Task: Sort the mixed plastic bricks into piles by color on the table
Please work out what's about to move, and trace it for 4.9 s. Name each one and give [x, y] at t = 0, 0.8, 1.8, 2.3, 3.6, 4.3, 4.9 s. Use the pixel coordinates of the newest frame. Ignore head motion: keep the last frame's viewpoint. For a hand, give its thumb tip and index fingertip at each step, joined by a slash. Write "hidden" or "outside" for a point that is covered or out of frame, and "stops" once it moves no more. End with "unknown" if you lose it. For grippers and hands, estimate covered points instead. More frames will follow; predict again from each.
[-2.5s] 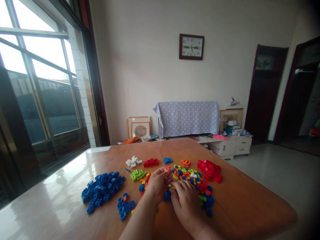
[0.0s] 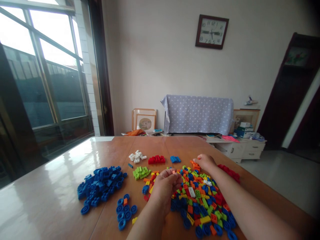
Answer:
orange brick: [174, 172] [175, 173] [177, 173] hidden [201, 164] [197, 163] [196, 163]
right hand: [194, 160]/[198, 164] [202, 164]/[201, 165] [178, 180]/[174, 175] [204, 164]/[203, 162] [203, 166]/[202, 167] [199, 166]/[197, 165] [199, 166]/[198, 164]

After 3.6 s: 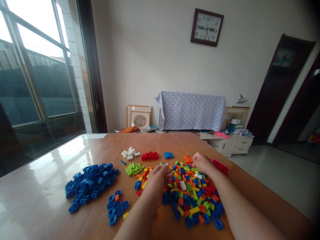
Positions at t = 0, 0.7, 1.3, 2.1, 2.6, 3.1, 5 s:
blue round plastic piece: hidden hidden hidden hidden hidden [184, 167] [171, 170]
right hand: [194, 161]/[193, 162] [191, 161]/[190, 160] [191, 161]/[190, 159] [191, 168]/[189, 167] [188, 164]/[185, 164] [182, 170]/[181, 169] [172, 173]/[165, 153]

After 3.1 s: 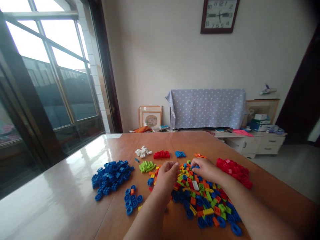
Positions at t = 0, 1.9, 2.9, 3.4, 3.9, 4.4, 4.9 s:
blue round plastic piece: [195, 167] [178, 168] [115, 164] [100, 172] [102, 170] [104, 168] [92, 175]
left hand: [181, 163]/[179, 166] [180, 165]/[177, 167] [117, 166]/[117, 161] [103, 174]/[101, 171] [99, 170]/[99, 165] [109, 165]/[108, 159] [150, 159]/[149, 157]
right hand: [194, 169]/[192, 168] [182, 172]/[175, 152] [184, 167]/[177, 157] [184, 167]/[179, 157] [184, 167]/[179, 157] [186, 165]/[180, 157] [189, 163]/[188, 167]

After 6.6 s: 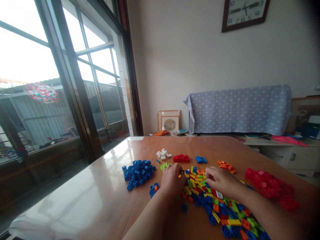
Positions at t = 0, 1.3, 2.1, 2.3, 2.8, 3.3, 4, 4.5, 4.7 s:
left hand: [182, 176]/[182, 173] [205, 226]/[209, 216] [207, 226]/[211, 222] [206, 225]/[210, 218] [201, 220]/[203, 212] [202, 222]/[204, 214] [222, 239]/[227, 226] [214, 231]/[215, 234] [212, 231]/[214, 232]
right hand: [210, 180]/[211, 181] [267, 222]/[268, 210] [224, 224]/[231, 195] [219, 220]/[225, 193] [208, 209]/[211, 188] [219, 203]/[218, 189] [250, 221]/[243, 218] [236, 231]/[237, 232] [235, 231]/[236, 232]

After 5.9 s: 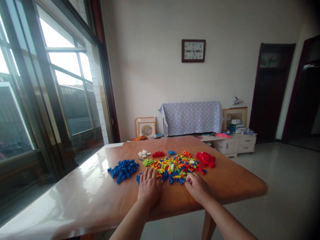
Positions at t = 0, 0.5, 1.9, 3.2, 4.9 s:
small orange brick: hidden hidden [183, 175] [188, 153] hidden
right hand: [189, 182]/[188, 183] [187, 184]/[188, 185] [185, 177]/[184, 177] [189, 155]/[190, 155] unknown

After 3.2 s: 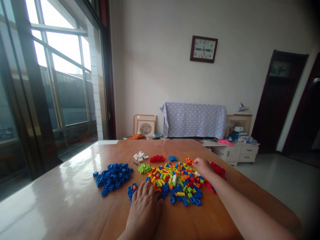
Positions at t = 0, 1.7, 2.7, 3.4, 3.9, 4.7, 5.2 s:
red brick: hidden hidden hidden hidden hidden [201, 179] [209, 172]

